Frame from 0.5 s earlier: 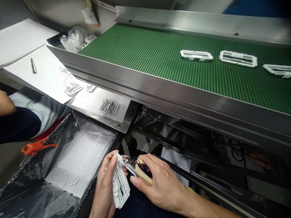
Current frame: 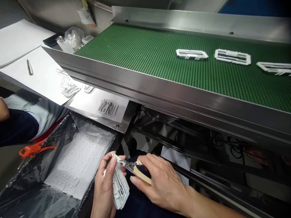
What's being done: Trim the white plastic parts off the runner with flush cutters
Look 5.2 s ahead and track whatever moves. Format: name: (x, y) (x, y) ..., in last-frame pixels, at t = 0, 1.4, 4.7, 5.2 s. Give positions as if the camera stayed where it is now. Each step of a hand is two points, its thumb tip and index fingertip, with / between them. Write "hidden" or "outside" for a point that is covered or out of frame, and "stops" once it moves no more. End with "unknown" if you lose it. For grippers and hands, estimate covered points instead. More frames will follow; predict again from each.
flush cutters with beige handles: (136, 170) (141, 153) hidden hidden
bunch of white plastic parts: (120, 184) (122, 173) (82, 96) (82, 97)
left hand: (117, 155)/(116, 152) (112, 152)/(119, 151) (85, 98)/(83, 96) (87, 99)/(82, 96)
right hand: (135, 179)/(138, 169) (138, 161)/(138, 158) unknown

